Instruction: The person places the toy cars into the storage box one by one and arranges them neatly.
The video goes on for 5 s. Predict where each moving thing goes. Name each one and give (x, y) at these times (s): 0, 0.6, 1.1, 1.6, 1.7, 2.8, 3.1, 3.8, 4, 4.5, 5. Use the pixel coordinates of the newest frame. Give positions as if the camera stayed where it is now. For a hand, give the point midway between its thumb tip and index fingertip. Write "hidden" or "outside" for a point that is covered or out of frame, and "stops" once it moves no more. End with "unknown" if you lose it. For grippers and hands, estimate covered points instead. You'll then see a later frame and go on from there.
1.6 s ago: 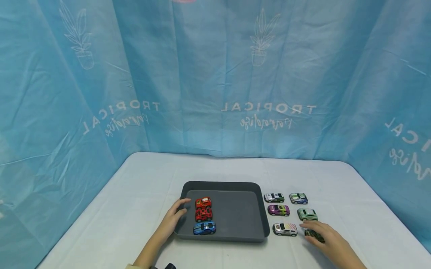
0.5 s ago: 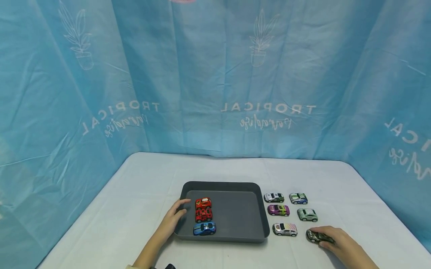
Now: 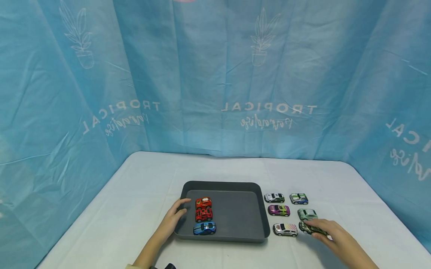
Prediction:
green camouflage toy car: (313, 229) (288, 218) (257, 215) (238, 221) (236, 223) (232, 230) stops
right hand: (308, 230) (284, 220) (253, 217) (235, 222) (232, 225) (228, 232) (235, 224) (261, 211) (271, 211) (293, 216) (304, 220)

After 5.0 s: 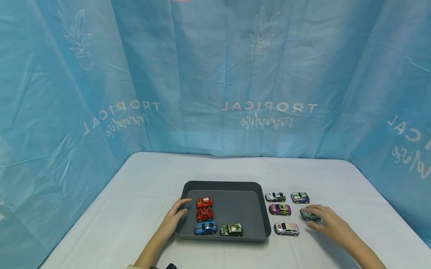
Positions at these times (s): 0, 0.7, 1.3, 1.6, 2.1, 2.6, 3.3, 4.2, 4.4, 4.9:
pale green toy car: (310, 214) (310, 214) (304, 211) (296, 205) (271, 201) (248, 204) (236, 209) (232, 215) stops
right hand: (305, 219) (307, 217) (300, 212) (293, 208) (266, 202) (245, 206) (232, 210) (228, 214) (233, 210) (255, 202)

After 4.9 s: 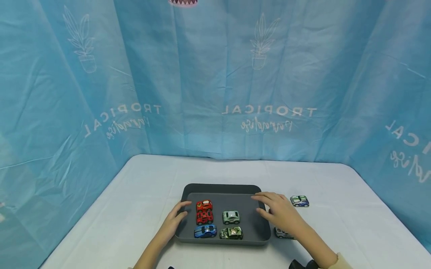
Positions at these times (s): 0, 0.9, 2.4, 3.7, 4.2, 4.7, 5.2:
white, green and blue toy car: (300, 201) (300, 201) (294, 201) (232, 199) (226, 204) stops
right hand: (255, 204) (292, 199) (292, 202) (229, 200) (223, 205) (223, 204) (235, 203)

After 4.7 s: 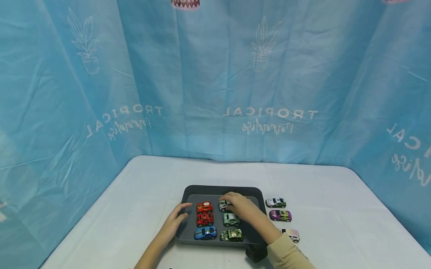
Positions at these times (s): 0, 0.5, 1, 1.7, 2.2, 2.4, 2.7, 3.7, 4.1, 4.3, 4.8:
white and pink toy car: (288, 235) (288, 235) (288, 235) (288, 235) (286, 235) (287, 234) (285, 226) (255, 230) stops
right hand: (223, 205) (235, 205) (261, 209) (287, 230) (288, 235) (289, 234) (288, 227) (255, 229) (255, 232) (255, 231) (258, 224)

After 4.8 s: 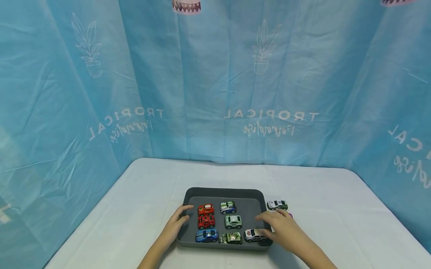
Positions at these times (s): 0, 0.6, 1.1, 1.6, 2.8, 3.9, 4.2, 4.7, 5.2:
purple and yellow toy car: (282, 217) (282, 217) (282, 218) (282, 218) (265, 212) (252, 218) stops
right hand: (259, 226) (274, 209) (277, 214) (278, 218) (262, 214) (249, 219) (250, 216) (263, 201) (272, 200)

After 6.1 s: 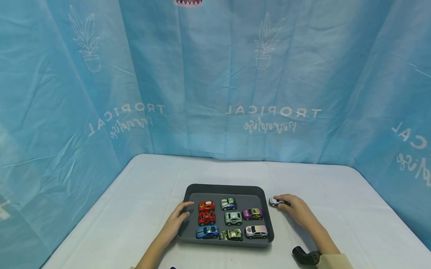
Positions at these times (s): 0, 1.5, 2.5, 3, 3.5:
white toy car with dark green rear: (279, 202) (251, 201) stops
right hand: (278, 202) (248, 201) (249, 201) (271, 196) (301, 202)

